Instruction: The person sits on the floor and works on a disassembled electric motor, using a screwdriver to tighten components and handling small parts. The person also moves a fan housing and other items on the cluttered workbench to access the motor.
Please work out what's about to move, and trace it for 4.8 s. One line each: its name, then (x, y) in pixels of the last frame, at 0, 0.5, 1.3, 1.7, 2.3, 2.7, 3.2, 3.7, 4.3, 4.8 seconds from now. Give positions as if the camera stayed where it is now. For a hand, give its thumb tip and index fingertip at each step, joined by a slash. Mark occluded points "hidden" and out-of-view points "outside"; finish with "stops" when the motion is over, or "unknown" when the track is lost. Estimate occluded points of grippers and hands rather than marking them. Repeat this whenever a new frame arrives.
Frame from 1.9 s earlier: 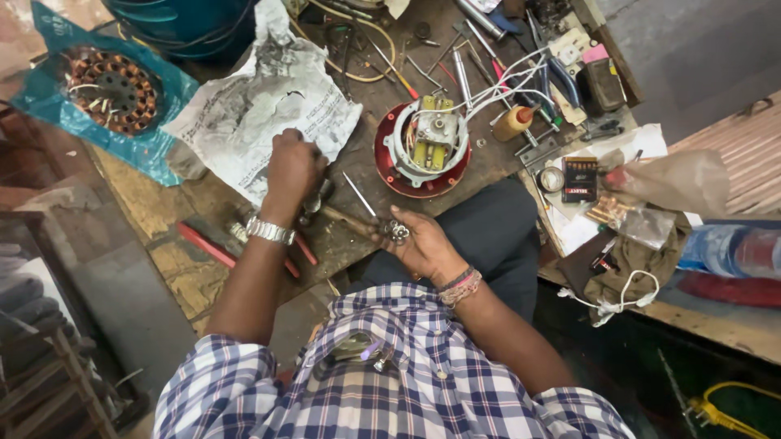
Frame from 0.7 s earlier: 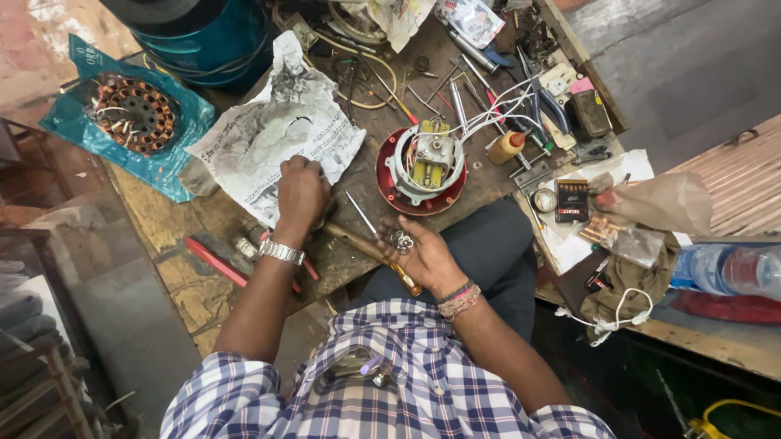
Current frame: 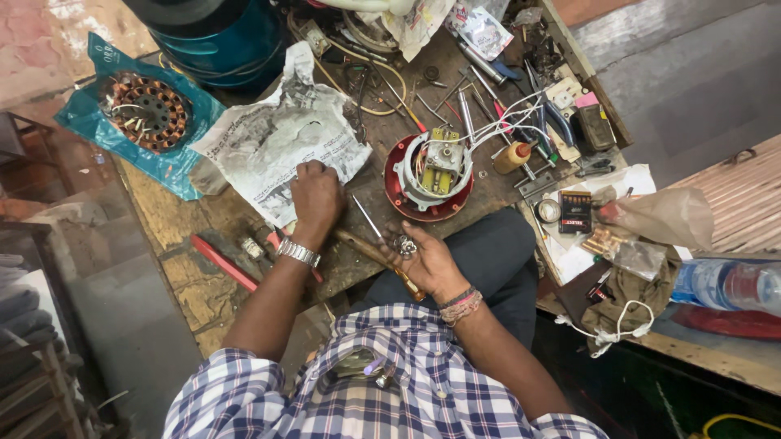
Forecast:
small dark parts box: (594, 128) (594, 128) (594, 128) (594, 128) (594, 128) (594, 128) (594, 128) (594, 128) (597, 123) (528, 218)
left hand: (340, 180)/(333, 174) (391, 248)/(389, 242) (411, 251)/(404, 242) (373, 230)/(373, 178) (337, 166)/(317, 116) (403, 271)/(407, 254) (483, 282)/(483, 268) (462, 274)/(465, 260) (399, 209)/(416, 211) (459, 294)/(463, 234)
right hand: (407, 223)/(396, 223) (406, 222)/(395, 219) (437, 220)/(437, 250) (451, 219)/(452, 248) (455, 217)/(449, 239) (507, 191)/(502, 206) (554, 181)/(545, 199) (573, 136)/(594, 136) (575, 140)/(598, 116) (539, 256)/(546, 203)

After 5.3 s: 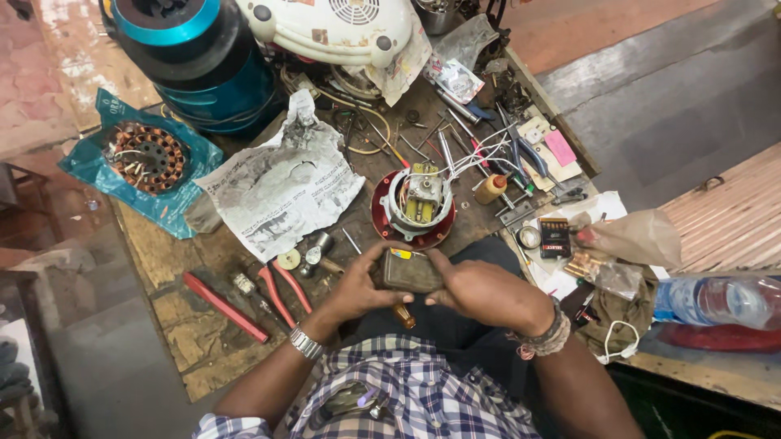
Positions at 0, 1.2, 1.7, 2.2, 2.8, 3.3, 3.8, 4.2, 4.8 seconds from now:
small dark parts box: (411, 270) (403, 234) (397, 222) (388, 243) (414, 279) (583, 167) (564, 151) stops
left hand: (407, 300)/(409, 250) (403, 269)/(381, 181) (392, 260)/(375, 183) (387, 267)/(379, 213) (388, 303)/(397, 259) (367, 254)/(371, 219) (373, 253)/(374, 230) (381, 258)/(382, 242) (363, 250)/(362, 236)
right hand: (433, 303)/(432, 246) (439, 178)/(386, 213) (384, 270)/(375, 208) (402, 281)/(394, 235) (425, 311)/(415, 257) (574, 177)/(592, 155) (561, 178)/(563, 151) (471, 217)/(474, 203) (458, 215)/(467, 207)

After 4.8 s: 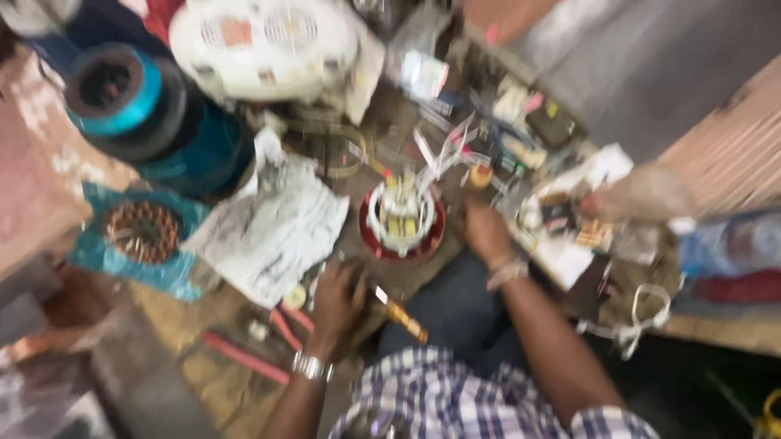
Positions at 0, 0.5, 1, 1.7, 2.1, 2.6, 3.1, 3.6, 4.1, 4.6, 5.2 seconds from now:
left hand: (366, 276)/(362, 261) (358, 273)/(355, 259) (345, 262)/(335, 253) (308, 235)/(329, 204) (302, 243)/(248, 206) (347, 242)/(326, 212) (164, 213)/(237, 174) (244, 298)/(247, 208) (359, 295)/(360, 249) (397, 313)/(399, 292) (390, 310)/(398, 300)

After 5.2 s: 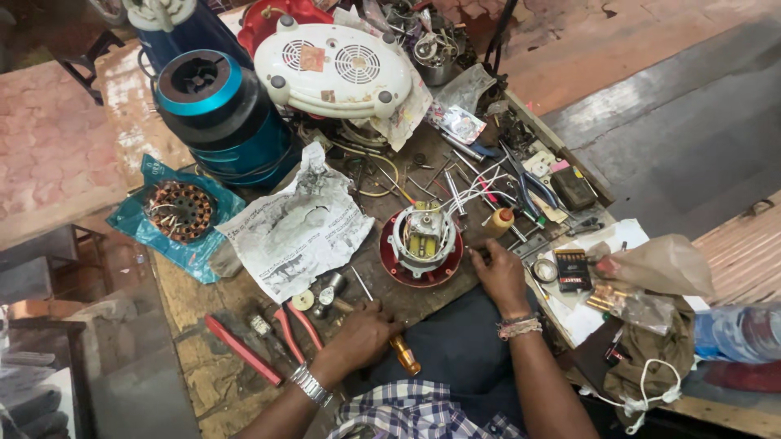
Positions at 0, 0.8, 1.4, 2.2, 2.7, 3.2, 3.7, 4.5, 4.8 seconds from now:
amber-handled screwdriver: (392, 337) (392, 323) (346, 262) (384, 275) stops
crumpled black-and-white newspaper: (299, 228) (299, 228) (299, 228) (260, 237) (260, 222) (273, 233) stops
grey electric motor with white wires: (423, 237) (423, 237) (423, 237) (423, 237) (423, 237) (423, 237) (420, 240) (403, 237) (406, 239)
left hand: (389, 335)/(399, 327) (404, 337)/(406, 327) (347, 281)/(347, 269) (303, 252)/(308, 246) (299, 238)/(311, 230) (369, 268)/(356, 221) (431, 280)/(380, 202) (415, 265)/(365, 192) (414, 272)/(371, 201)
right hand: (471, 251)/(478, 248) (426, 363)/(427, 327) (415, 328)/(412, 316) (410, 325)/(410, 315) (410, 323)/(411, 315) (434, 305)/(437, 292) (442, 277)/(465, 250) (437, 274)/(448, 243) (435, 272)/(442, 243)

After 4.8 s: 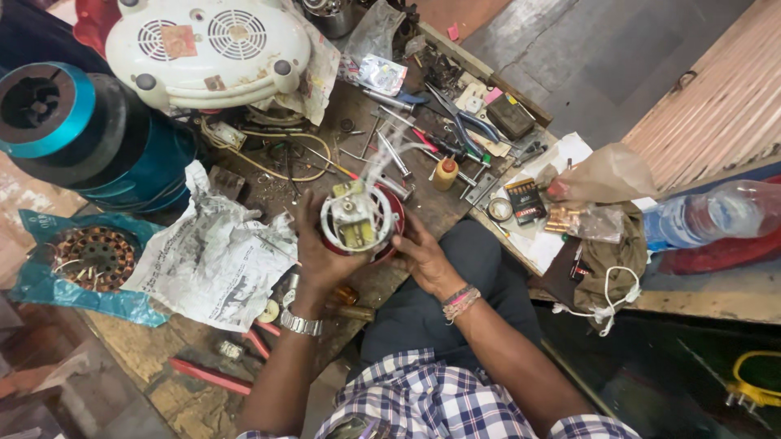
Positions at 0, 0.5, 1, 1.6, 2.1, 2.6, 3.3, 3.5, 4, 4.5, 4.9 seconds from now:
grey electric motor with white wires: (356, 218) (293, 203) (291, 223) (329, 244) (332, 245) (322, 245) (359, 212) (365, 214) (372, 207) stops
left hand: (373, 250)/(306, 190) (264, 227)/(241, 189) (259, 242)/(259, 211) (310, 268)/(280, 218) (307, 277)/(282, 219) (298, 271)/(264, 213) (378, 243)/(308, 177) (373, 250)/(324, 179) (301, 171)/(284, 158) (314, 200)/(303, 189) (305, 212)/(297, 203)
right hand: (395, 241)/(396, 208) (408, 233)/(409, 211) (425, 245)/(436, 222) (362, 275)/(374, 222) (365, 282)/(380, 230) (352, 289)/(372, 233) (423, 256)/(443, 228) (422, 255)/(437, 230) (421, 253)/(428, 231) stops

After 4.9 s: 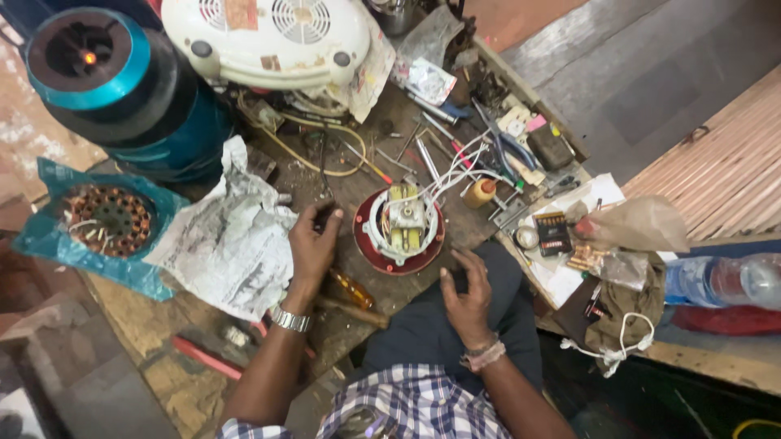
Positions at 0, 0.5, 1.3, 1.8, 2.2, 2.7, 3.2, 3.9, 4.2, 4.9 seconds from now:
white oval vented base cover: (266, 34) (266, 34) (269, 8) outside outside (248, 247) (271, 279) (195, 325) (187, 304) (110, 283)
red plastic housing: (175, 15) (175, 15) outside outside outside (249, 111) (256, 239) stops
colour-printed newspaper piece: (370, 79) (370, 79) (361, 72) (353, 34) (354, 50) (367, 317) (352, 350) (298, 345) (309, 346) (499, 163)
left hand: (338, 213)/(330, 202) (318, 119)/(290, 104) (274, 29)/(231, 34) outside outside (195, 301)/(194, 249) (235, 319)/(209, 288) (104, 338)/(139, 303) (91, 309)/(138, 274) outside/(47, 206)
right hand: (446, 270)/(456, 252) (449, 69)/(460, 43) (360, 39)/(359, 37) (364, 40)/(369, 28) (441, 18)/outside (423, 261)/(433, 215) (370, 324)/(368, 292) (323, 397)/(317, 360) (347, 340)/(343, 316) (557, 234)/(581, 204)

